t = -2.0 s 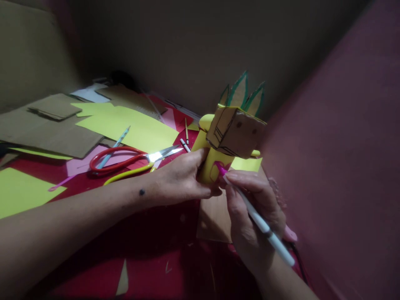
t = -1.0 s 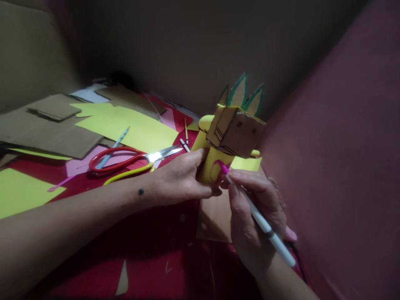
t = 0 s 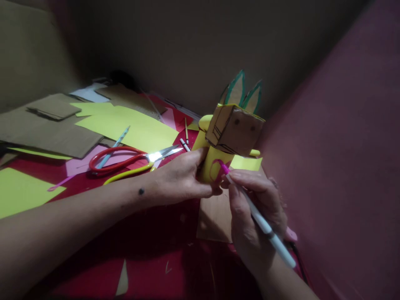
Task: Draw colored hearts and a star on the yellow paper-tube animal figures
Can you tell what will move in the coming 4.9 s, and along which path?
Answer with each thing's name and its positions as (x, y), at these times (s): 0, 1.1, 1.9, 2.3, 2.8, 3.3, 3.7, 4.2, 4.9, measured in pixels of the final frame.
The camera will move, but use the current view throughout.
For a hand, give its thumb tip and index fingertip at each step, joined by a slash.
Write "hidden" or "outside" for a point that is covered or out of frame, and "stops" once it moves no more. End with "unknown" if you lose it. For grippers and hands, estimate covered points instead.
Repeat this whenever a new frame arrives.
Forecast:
white marker with pink tip: (258, 215) (255, 218) (254, 216) (256, 220) (260, 225) (258, 221) (262, 223) stops
right hand: (231, 186)/(230, 180) (228, 190)/(223, 184) (226, 189)/(222, 183) (228, 191)/(222, 187) (228, 192)/(222, 190) (226, 192)/(222, 187) (227, 193)/(223, 191) stops

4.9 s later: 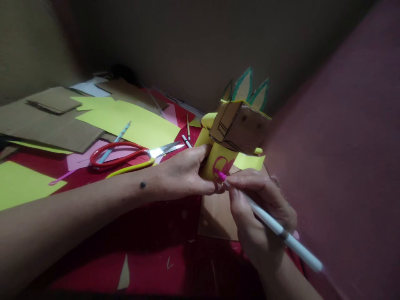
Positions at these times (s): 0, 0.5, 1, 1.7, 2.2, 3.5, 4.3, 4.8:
white marker with pink tip: (269, 220) (268, 219) (268, 218) (266, 215) (267, 215) (266, 213) stops
right hand: (232, 188)/(228, 187) (230, 187)/(228, 184) (231, 189)/(227, 186) (232, 186)/(230, 182) (234, 185)/(231, 183) (234, 184)/(234, 177) stops

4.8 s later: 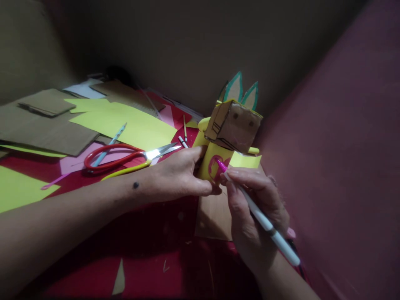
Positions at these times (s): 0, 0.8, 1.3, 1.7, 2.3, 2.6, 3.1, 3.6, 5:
white marker with pink tip: (258, 212) (261, 214) (262, 216) (266, 217) (265, 216) (260, 212) (258, 215) stops

